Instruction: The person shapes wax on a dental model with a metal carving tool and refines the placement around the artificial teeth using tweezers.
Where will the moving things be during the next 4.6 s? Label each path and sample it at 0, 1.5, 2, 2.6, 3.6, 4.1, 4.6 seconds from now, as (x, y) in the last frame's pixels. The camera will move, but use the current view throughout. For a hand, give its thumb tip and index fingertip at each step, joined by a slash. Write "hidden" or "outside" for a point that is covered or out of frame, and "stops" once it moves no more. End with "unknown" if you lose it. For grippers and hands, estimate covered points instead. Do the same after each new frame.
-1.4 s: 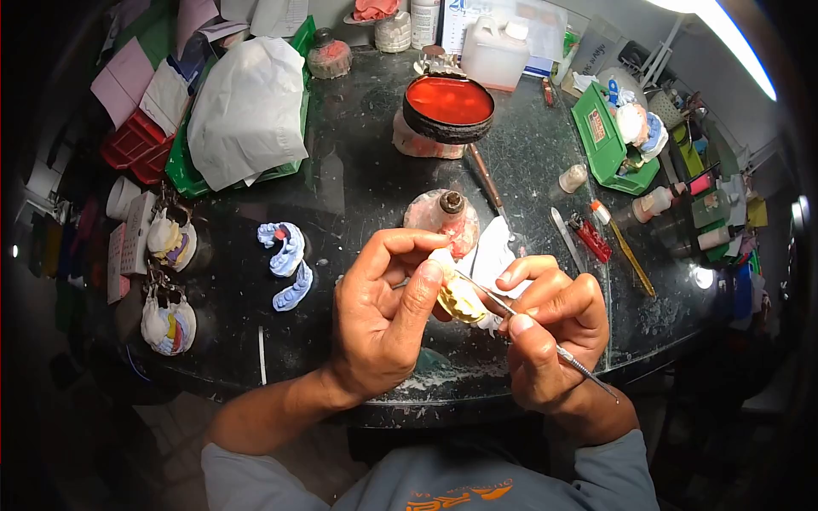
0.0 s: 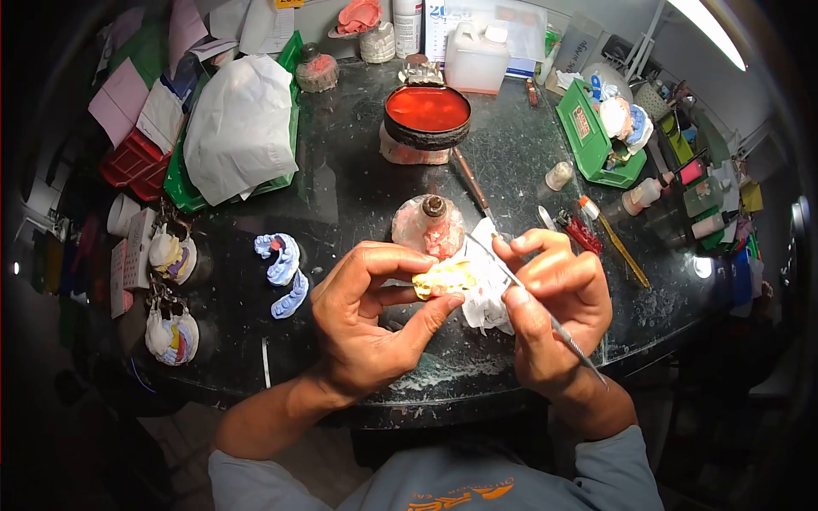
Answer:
metal wax carving tool: (537, 308) (516, 359) (516, 361) (514, 365) (520, 360) (514, 364) (532, 353)
left hand: (448, 300)/(422, 257) (438, 299)/(421, 285) (438, 296)/(420, 284) (437, 296)/(422, 283) (436, 302)/(424, 288) (437, 301)/(425, 286) (440, 298)/(414, 275)
right hand: (505, 292)/(531, 285) (483, 340)/(503, 339) (482, 348)/(503, 343) (478, 352)/(498, 350) (485, 343)/(507, 345) (484, 349)/(505, 352) (490, 331)/(515, 332)

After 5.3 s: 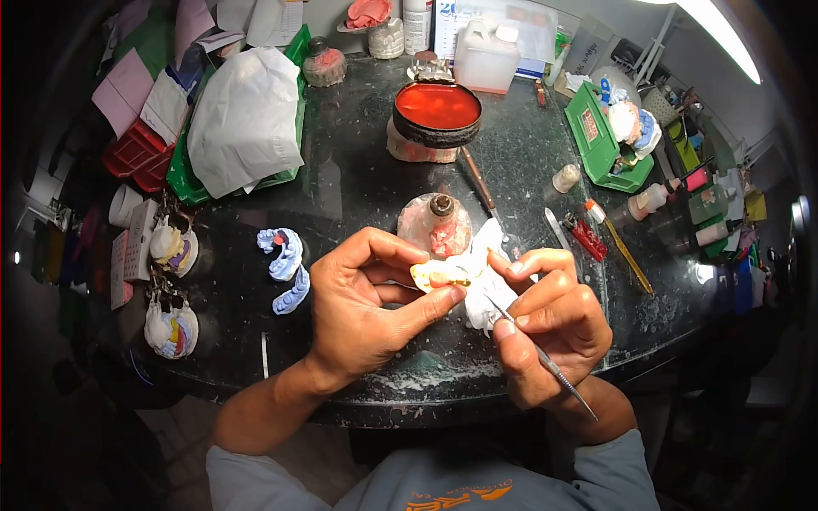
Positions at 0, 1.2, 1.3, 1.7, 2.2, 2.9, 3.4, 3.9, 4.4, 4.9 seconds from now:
yellow dental model: (447, 272) (440, 286) (439, 286) (447, 354) (439, 341) (429, 371) (427, 342) (420, 341) (419, 328) (415, 324)
metal wax carving tool: (537, 351) (522, 267) (522, 264) (601, 259) (526, 278) (561, 255) (567, 302) (503, 365) (502, 368) (481, 394)
left hand: (448, 295)/(422, 259) (430, 299)/(413, 244) (428, 297)/(410, 245) (440, 355)/(473, 313) (440, 349)/(464, 309) (428, 368)/(460, 340) (419, 362)/(445, 316) (415, 366)/(432, 313) (427, 350)/(416, 305) (421, 347)/(406, 309)
right hand: (498, 320)/(525, 319) (498, 274)/(498, 232) (502, 273)/(502, 236) (547, 246)/(555, 262) (493, 286)/(513, 292) (514, 235)/(522, 225) (532, 276)/(536, 265) (467, 349)/(479, 347) (465, 348)/(484, 350) (441, 360)/(466, 368)

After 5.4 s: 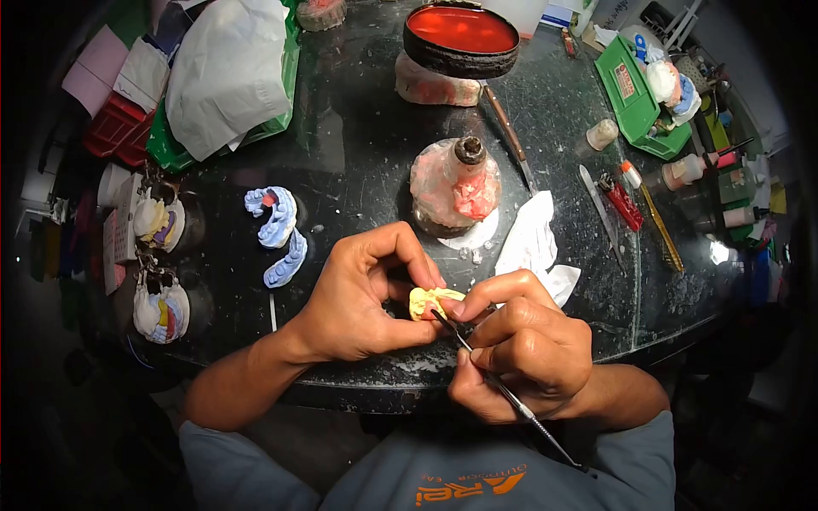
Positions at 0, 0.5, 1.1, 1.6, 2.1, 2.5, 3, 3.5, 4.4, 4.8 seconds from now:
metal wax carving tool: (506, 393) (506, 393) (515, 390) (512, 393) (512, 394) (518, 392) (527, 376) stops
left hand: (438, 337)/(421, 285) (439, 336)/(422, 286) (447, 318)/(408, 290) (446, 314)/(408, 299) (445, 312)/(407, 300) (444, 311)/(409, 296) (447, 319)/(421, 264) (446, 320)/(424, 266) (445, 324)/(405, 284) (446, 324)/(405, 285)
right hand: (460, 351)/(491, 361) (460, 352)/(491, 361) (467, 353)/(501, 362) (465, 354)/(496, 365) (465, 354)/(496, 365) (471, 355)/(500, 363) (483, 343)/(508, 348) (480, 341)/(505, 348) (477, 346)/(508, 354) (477, 347)/(511, 356)

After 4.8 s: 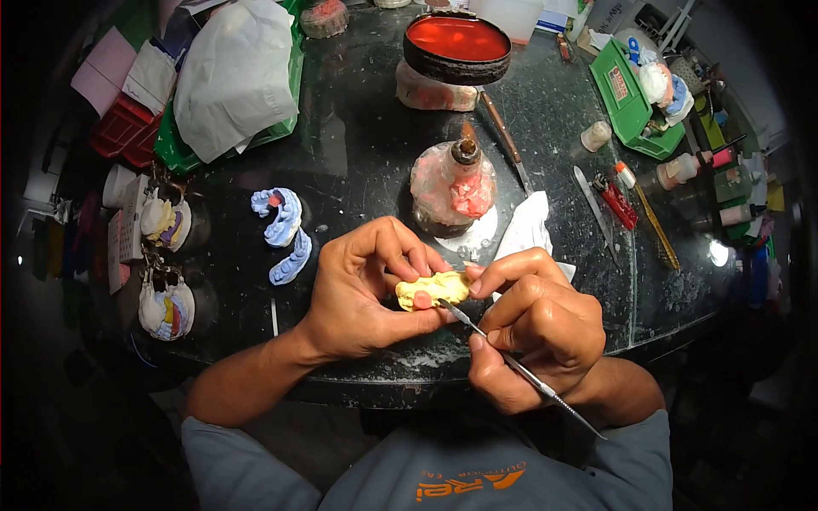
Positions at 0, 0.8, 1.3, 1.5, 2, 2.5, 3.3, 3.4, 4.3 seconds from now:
metal wax carving tool: (520, 369) (512, 378) (509, 378) (519, 358) (540, 252) (545, 236) (533, 351) stops
left hand: (445, 317)/(405, 279) (440, 309)/(404, 290) (440, 309)/(407, 290) (447, 307)/(411, 287) (452, 316)/(423, 273) (452, 318)/(420, 270) stops
right hand: (474, 337)/(507, 345) (471, 339)/(499, 350) (468, 340)/(496, 348) (479, 321)/(503, 330) (497, 250)/(520, 208) (512, 235)/(523, 197) (490, 334)/(505, 331) stops

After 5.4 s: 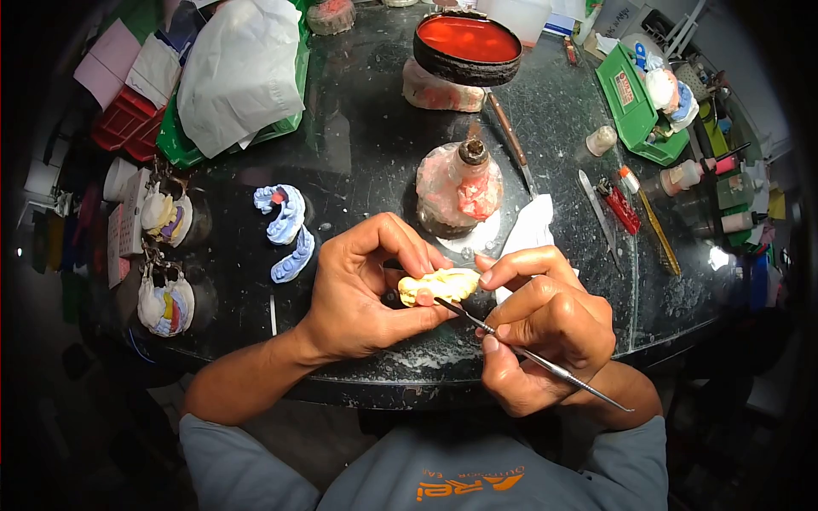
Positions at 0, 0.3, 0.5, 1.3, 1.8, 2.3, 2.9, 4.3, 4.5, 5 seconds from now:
metal wax carving tool: (533, 358) (522, 363) (522, 363) (517, 361) (516, 364) (515, 366) (537, 351) (573, 318) (566, 316) (549, 251)
left hand: (450, 318)/(413, 273) (449, 319)/(410, 276) (449, 319)/(410, 276) (448, 314)/(410, 276) (446, 314)/(408, 278) (445, 315)/(409, 276) (448, 313)/(424, 255) (398, 288)/(446, 238) (393, 281)/(453, 238) (391, 276)/(452, 240)
right hand: (488, 337)/(511, 338) (480, 338)/(515, 349) (481, 337)/(519, 349) (476, 337)/(511, 345) (475, 338)/(509, 349) (474, 343)/(506, 351) (503, 323)/(526, 328) (539, 286)/(560, 278) (528, 288)/(548, 280) (521, 257)/(529, 203)

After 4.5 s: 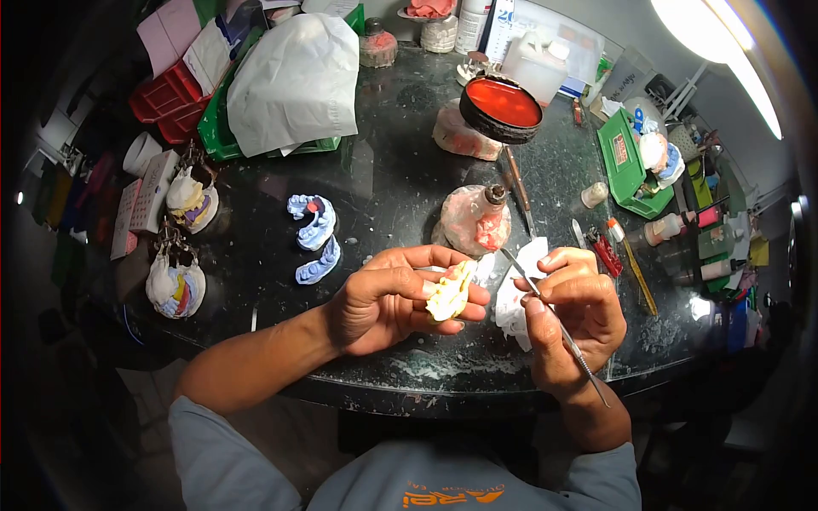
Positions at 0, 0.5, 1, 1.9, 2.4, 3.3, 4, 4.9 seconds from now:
yellow dental model: (450, 291) (450, 293) (456, 304) (456, 298) (459, 301) (461, 305) (461, 305) (464, 313)
metal wax carving tool: (559, 324) (548, 274) (607, 216) (611, 223) (536, 338) (526, 344) (531, 338) (614, 119)
left hand: (423, 288)/(469, 262) (421, 284)/(467, 264) (438, 298)/(468, 274) (439, 299)/(471, 268) (442, 300)/(469, 271) (447, 311)/(468, 276) (446, 309)/(467, 278) (456, 317)/(473, 284)
right hand: (529, 303)/(546, 295) (525, 279)/(535, 237) (594, 212)/(598, 195) (596, 213)/(599, 201) (516, 329)/(532, 326) (500, 330)/(517, 330) (503, 324)/(523, 322) (573, 109)/(571, 111)

